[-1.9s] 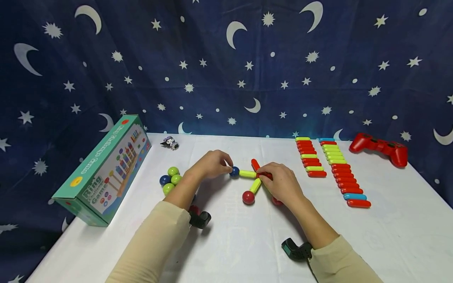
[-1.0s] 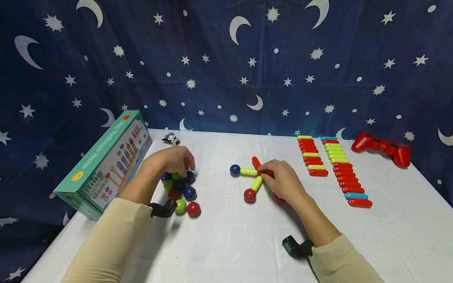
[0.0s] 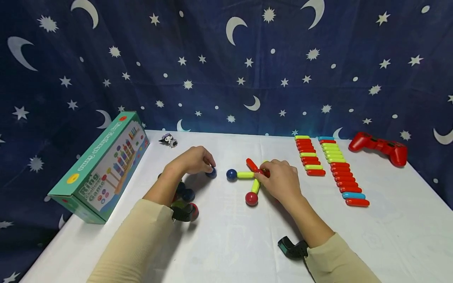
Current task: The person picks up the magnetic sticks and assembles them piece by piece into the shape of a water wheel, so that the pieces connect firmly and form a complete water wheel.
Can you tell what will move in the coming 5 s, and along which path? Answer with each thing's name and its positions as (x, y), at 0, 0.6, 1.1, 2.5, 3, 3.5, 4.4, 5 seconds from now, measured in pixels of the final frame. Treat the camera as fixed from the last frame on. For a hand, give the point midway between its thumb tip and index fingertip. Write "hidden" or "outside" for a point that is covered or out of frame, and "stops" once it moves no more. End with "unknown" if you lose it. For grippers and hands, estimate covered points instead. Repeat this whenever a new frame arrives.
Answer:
blue magnetic ball: (231, 175) (237, 189) (237, 191) (251, 199) (266, 202) (276, 200) stops
blue magnetic ball: (211, 172) (228, 167) (233, 167) (232, 178) (236, 188) (244, 195) stops
blue magnetic ball: hidden hidden hidden (187, 194) (200, 186) (226, 175) (233, 174) (232, 174)
left hand: (213, 170) (230, 164) (235, 164) (192, 192) (202, 184) (229, 172) (236, 172) (218, 180)
right hand: (260, 174) (258, 175) (256, 175) (257, 174) (258, 174) (259, 176) (245, 177) (255, 176)

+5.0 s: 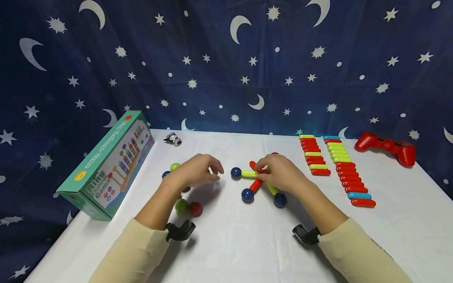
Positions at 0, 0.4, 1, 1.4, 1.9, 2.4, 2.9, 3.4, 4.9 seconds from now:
blue magnetic ball: (280, 200) (280, 200) (280, 200) (284, 200) (296, 191) stops
blue magnetic ball: (248, 195) (248, 195) (248, 195) (251, 198) (274, 205) stops
blue magnetic ball: (236, 173) (236, 173) (236, 173) (237, 176) (245, 191) (245, 191) (245, 191) (245, 191) hidden
red magnetic ball: (195, 208) (195, 209) (200, 201) (210, 187) (229, 172) (240, 165) (242, 168) (243, 167) (239, 166)
left hand: (222, 179) (200, 204) (207, 198) (216, 183) (234, 167) (241, 161) (244, 163) (247, 160) (272, 177)
right hand: (258, 175) (267, 175) (264, 176) (263, 177) (261, 174) (252, 174) (252, 173) (260, 166) (317, 181)

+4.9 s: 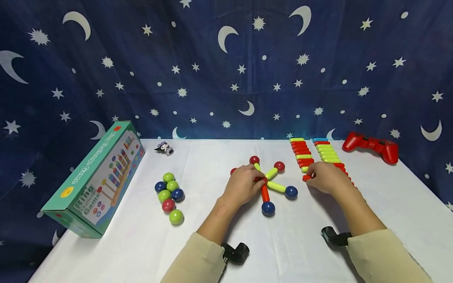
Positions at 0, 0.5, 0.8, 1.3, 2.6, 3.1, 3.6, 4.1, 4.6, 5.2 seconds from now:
blue magnetic ball: (291, 192) (291, 192) (291, 192) (291, 192) (287, 180) (279, 170) (278, 170) (278, 170) (278, 170) (263, 164)
blue magnetic ball: (268, 209) (268, 209) (268, 209) (268, 209) (275, 207) (281, 203) (281, 203) (281, 203) (286, 195) (287, 180)
blue magnetic ball: hidden hidden hidden hidden (245, 206) (259, 210) (259, 210) (259, 210) (259, 210) (281, 212)
red magnetic ball: (234, 171) (234, 171) (234, 171) (234, 171) (227, 181) hidden hidden hidden hidden (255, 214)
red magnetic stick: (309, 178) (295, 175) (292, 177) (285, 179) (275, 171) (265, 166) (265, 166) (265, 166) (265, 166) (253, 165)
yellow-green magnetic stick: (305, 169) hidden hidden hidden hidden (308, 171) (291, 183) (286, 188) (283, 182) (274, 171)
right hand: (309, 182) (294, 175) (291, 172) (286, 175) (294, 167) (309, 174) (292, 179) (287, 184) (285, 178) (275, 168)

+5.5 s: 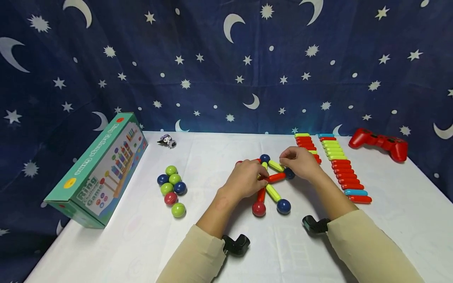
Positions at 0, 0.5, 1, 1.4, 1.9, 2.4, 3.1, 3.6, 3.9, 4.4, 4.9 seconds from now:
blue magnetic ball: (265, 159) (264, 159) (264, 159) (264, 159) (264, 159) (264, 159) (260, 159) (236, 168) (232, 170) stops
blue magnetic ball: (290, 173) (289, 173) (289, 173) (289, 173) (289, 173) (289, 173) (286, 170) (262, 162) (257, 160) stops
blue magnetic ball: (284, 207) (283, 206) (283, 206) (283, 206) (283, 206) (283, 206) (292, 196) (288, 176) (284, 172) stops
red magnetic ball: (259, 209) (259, 209) (259, 209) (259, 209) (259, 209) (259, 209) (261, 209) (290, 207) (290, 203) stops
red magnetic stick: (317, 161) (311, 162) (308, 170) (295, 185) (291, 189) (290, 192) (288, 182) (275, 168) (270, 166) stops
red magnetic stick: (315, 156) (315, 156) (315, 156) (315, 156) (315, 156) (315, 156) (315, 156) (315, 156) (315, 156) (307, 158) (307, 164)
right hand: (283, 160) (316, 164) (308, 174) (296, 180) (291, 184) (290, 187) (294, 179) (277, 165) (272, 160) (309, 156) (309, 168)

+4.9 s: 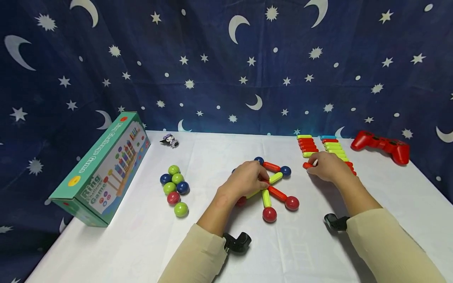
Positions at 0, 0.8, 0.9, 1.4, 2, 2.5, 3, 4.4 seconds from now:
blue magnetic ball: (234, 171) (234, 171) (234, 171) (234, 171) (238, 188) (242, 202) (246, 204) (255, 206)
blue magnetic ball: (259, 161) (259, 161) (259, 161) (259, 161) (246, 163) hidden hidden hidden
blue magnetic ball: (286, 171) (286, 171) (286, 171) (286, 171) (273, 164) (256, 160) (251, 159) (241, 160)
red magnetic ball: (292, 204) (292, 204) (292, 204) (294, 200) (294, 186) (286, 175) (278, 165) (268, 159)
red magnetic stick: hidden hidden hidden hidden (246, 203) (257, 207) (263, 207) (272, 203)
red magnetic stick: (272, 167) (272, 167) (272, 167) (272, 167) (262, 165) hidden hidden hidden
red magnetic stick: (310, 165) (296, 185) (295, 186) (291, 186) (283, 174) (269, 165) (265, 163) (257, 160)
right hand: (312, 170) (295, 181) (294, 183) (293, 184) (285, 172) (271, 163) (291, 154) (305, 161)

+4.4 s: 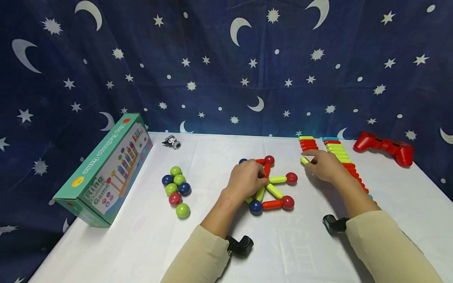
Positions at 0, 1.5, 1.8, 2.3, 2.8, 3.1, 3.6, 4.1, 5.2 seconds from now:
blue magnetic ball: (256, 208) (256, 208) (256, 208) (265, 213) (271, 214) stops
blue magnetic ball: (243, 161) (243, 161) (243, 161) (235, 168) (231, 173) stops
red magnetic ball: (269, 160) (269, 160) (269, 160) (260, 161) (255, 161) stops
red magnetic stick: (273, 205) (273, 205) (273, 205) (279, 206) stops
yellow-green magnetic stick: (248, 200) (248, 200) (248, 200) (251, 204) (255, 207) stops
yellow-green magnetic stick: (306, 162) (279, 168) (279, 168) (273, 167) (268, 166) (271, 167) (271, 167) (271, 167) hidden
red magnetic stick: (312, 152) (312, 152) (311, 153) (311, 154) (305, 161) (297, 167) (297, 174) (292, 180) (286, 180)
left hand: (268, 181) (268, 181) (270, 181) (269, 184) (268, 186) (268, 185) (272, 177) (271, 179) (276, 173)
right hand: (306, 162) (279, 165) (295, 154) (314, 157) (305, 162) (298, 164) (296, 170) (291, 178) (287, 181)

